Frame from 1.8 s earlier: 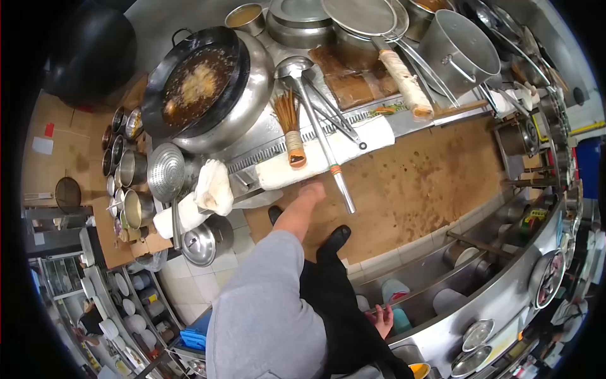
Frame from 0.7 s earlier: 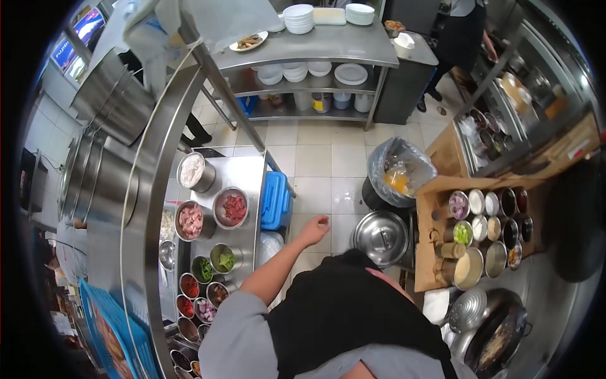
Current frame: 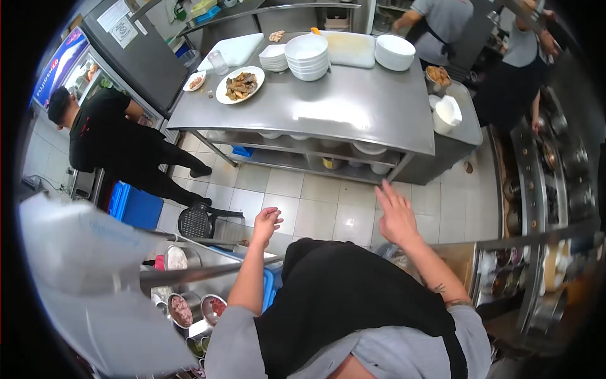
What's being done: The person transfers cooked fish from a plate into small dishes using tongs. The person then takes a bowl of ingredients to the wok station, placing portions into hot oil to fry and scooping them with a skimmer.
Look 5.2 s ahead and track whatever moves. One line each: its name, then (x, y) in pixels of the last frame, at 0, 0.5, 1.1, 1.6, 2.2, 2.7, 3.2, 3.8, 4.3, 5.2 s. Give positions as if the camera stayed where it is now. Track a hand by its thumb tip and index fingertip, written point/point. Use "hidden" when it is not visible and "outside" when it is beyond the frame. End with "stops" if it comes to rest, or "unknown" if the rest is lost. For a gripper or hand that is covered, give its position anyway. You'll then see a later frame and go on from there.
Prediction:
small square white dish: (274, 52) (274, 52) (274, 60) (259, 65) (283, 90) (283, 90) hidden hidden hidden hidden
left hand: (277, 212)/(277, 209) (251, 67)/(253, 70) (258, 67)/(259, 65) (244, 74)/(243, 79) (261, 123)/(262, 128) (279, 259)/(282, 259) (294, 354)/(296, 351) outside outside outside
right hand: (379, 213)/(383, 196) (382, 152)/(389, 152) (386, 145)/(388, 147) (337, 103)/(336, 102) (311, 127)/(306, 130) (285, 218)/(287, 227) (272, 346)/(274, 341) outside outside outside

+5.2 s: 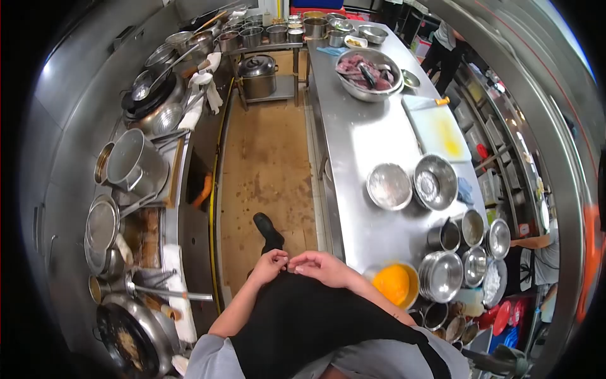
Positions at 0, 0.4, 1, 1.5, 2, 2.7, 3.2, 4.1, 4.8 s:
metal tongs: hidden (312, 14) (331, 19) (337, 27) (328, 20) (136, 195) outside outside hidden
left hand: (287, 259)/(287, 257) (254, 158)/(255, 158) (217, 169)/(217, 172) (223, 147)/(224, 148) (231, 158)/(233, 160) (257, 280)/(260, 278) (271, 371)/(271, 369) outside outside
right hand: (298, 269)/(290, 264) (273, 142)/(274, 142) (342, 26)/(343, 23) (353, 33)/(353, 32) (332, 35)/(340, 37) (164, 189)/(159, 197) (207, 361)/(214, 367) outside unknown

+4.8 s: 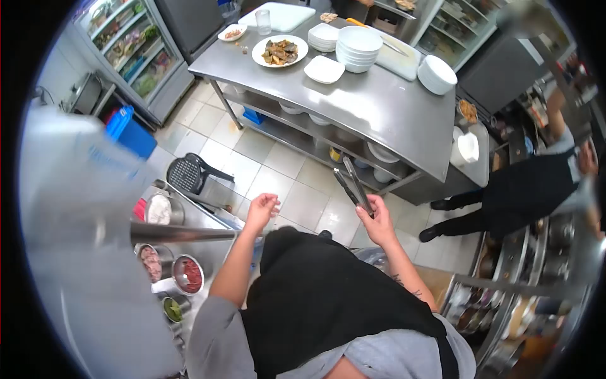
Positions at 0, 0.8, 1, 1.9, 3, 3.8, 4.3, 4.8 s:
metal tongs: (355, 188) (304, 52) (289, 48) (311, 53) (308, 54) (286, 44) (289, 41) (313, 55)
small square white dish: (324, 69) (322, 65) (304, 69) (301, 69) stops
browned fish piece: hidden hidden hidden (307, 62) (300, 78) stops
left hand: (275, 199)/(277, 198) (306, 72)/(306, 74) (291, 76)/(291, 77) (287, 75)/(287, 79) (263, 75)/(265, 78) stops
right hand: (358, 209)/(363, 197) (309, 58)/(318, 56) (295, 51)/(303, 49) (318, 55)/(321, 56) (315, 52)/(320, 53) (293, 36)/(292, 36) (299, 36)/(300, 35) (322, 52)/(326, 50)

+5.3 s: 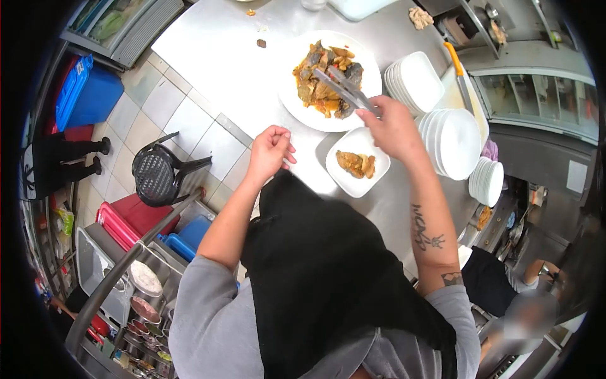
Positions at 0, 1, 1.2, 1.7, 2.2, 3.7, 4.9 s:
metal tongs: (347, 91) (339, 111) (341, 118) (372, 95) (374, 127) (390, 170) (397, 139)
round white plate of fish: (329, 81) (329, 81) (329, 81) (329, 81) (329, 81) (332, 82) (378, 117)
dark fish head: (346, 107) (346, 107) (346, 107) (346, 107) (346, 107) (366, 150) hidden
dark-skinned fish piece: (353, 74) (353, 74) (353, 74) (353, 74) (353, 74) (353, 74) (402, 111)
left hand: (287, 135)/(290, 136) (287, 135)/(290, 136) (287, 134)/(289, 135) (287, 135)/(289, 136) (287, 134)/(290, 135) (289, 77)/(289, 81) (326, 112)/(326, 108)
right hand: (361, 112)/(371, 103) (354, 135)/(362, 124) (353, 139)/(360, 130) (385, 117)/(394, 110) (383, 149)/(394, 149) (402, 190)/(408, 179) (403, 160)/(411, 143)

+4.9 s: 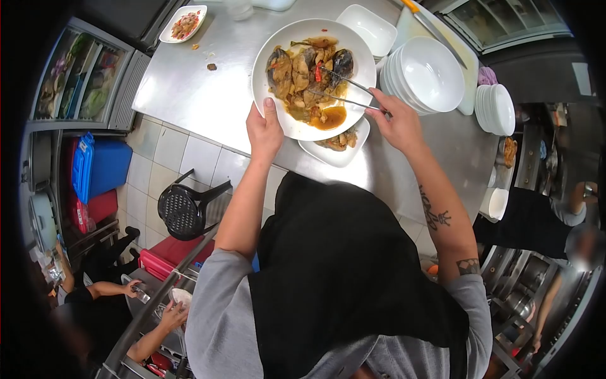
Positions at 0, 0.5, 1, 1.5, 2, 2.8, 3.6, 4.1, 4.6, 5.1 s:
metal tongs: (354, 93) (351, 91) (355, 86) (381, 106) (367, 142) (318, 88) (287, 73) (317, 70) (291, 64) (327, 81)
round white plate of fish: (313, 80) (315, 79) (314, 82) (284, 81) (284, 64) (285, 59) stops
small square white dish: (369, 28) (369, 28) (369, 28) (369, 28) (369, 28) (363, 10) (256, 73) (238, 84) (257, 78) (234, 102)
browned fish steak: hidden hidden hidden (285, 90) (285, 90) (286, 79) (186, 78) (205, 88) (214, 80) (203, 101)
dark-skinned fish piece: (342, 64) (345, 64) (342, 89) (306, 79) (304, 59) hidden (290, 56) (296, 56) (257, 77) (240, 93)
left hand: (269, 98)/(274, 95) (271, 99)/(274, 95) (268, 97)/(275, 95) (244, 101)/(255, 106) (257, 68)/(243, 84) (328, 7)/(326, 12) (240, 99)/(237, 90) (226, 110)/(224, 102) (240, 107)/(239, 95) (221, 132)/(221, 118)
right hand: (370, 111)/(372, 92) (371, 111)/(374, 90) (372, 111)/(378, 91) (394, 138)/(399, 118) (381, 167)/(387, 149) (335, 96)/(336, 82) (310, 86)/(318, 75) (332, 83)/(345, 81) (311, 81)/(323, 71) (341, 91)/(350, 84)

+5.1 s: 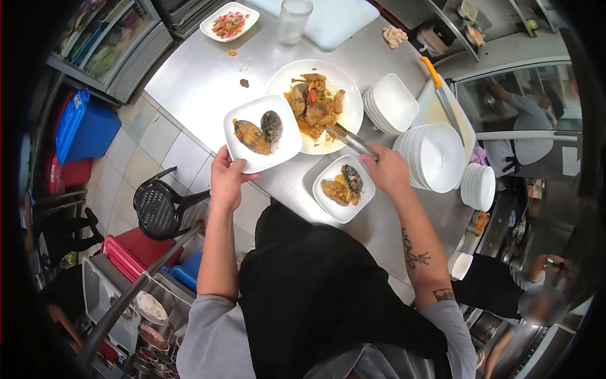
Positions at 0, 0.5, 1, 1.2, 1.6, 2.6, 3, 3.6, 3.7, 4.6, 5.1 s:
metal tongs: (353, 142) (332, 139) (345, 135) (353, 135) (353, 127) (358, 131) (379, 168) (387, 216) (391, 250) outside outside
small square white dish: (344, 189) (344, 189) (344, 189) (344, 189) (344, 189) (344, 189) (344, 189) (359, 227) (364, 259) (262, 375) outside
small square white dish: (262, 134) (291, 136) (276, 138) (277, 139) (293, 132) (278, 132) (259, 157) (274, 223) (293, 245) outside outside
browned fish piece: (334, 191) (334, 191) (334, 191) (334, 191) (334, 191) (334, 191) (334, 191) (351, 225) (357, 255) (265, 373) outside
dark fish head: (352, 178) (352, 178) (352, 178) (352, 178) (352, 178) (352, 178) (352, 178) (367, 224) (372, 256) (256, 376) outside
browned fish steak: (251, 136) (276, 138) (262, 141) (262, 142) (277, 136) (266, 134) (248, 153) (270, 217) (292, 240) outside outside
dark-skinned fish piece: (272, 127) (299, 130) (284, 131) (286, 131) (301, 122) (288, 126) (267, 154) (268, 211) (282, 228) outside outside
left hand: (243, 161)/(244, 146) (269, 159)/(270, 143) (255, 163)/(256, 147) (258, 163)/(258, 148) (271, 155)/(271, 141) (257, 159)/(257, 143) (238, 182)/(237, 166) (242, 226)/(246, 208) (260, 241)/(261, 218) outside outside
right hand: (364, 156)/(372, 150) (352, 161)/(359, 150) (353, 154)/(362, 149) (361, 153)/(368, 149) (363, 155)/(372, 148) (368, 153)/(376, 147) (373, 188)/(379, 190) (371, 238)/(371, 237) (374, 270)/(374, 266) (252, 375)/(250, 373) outside

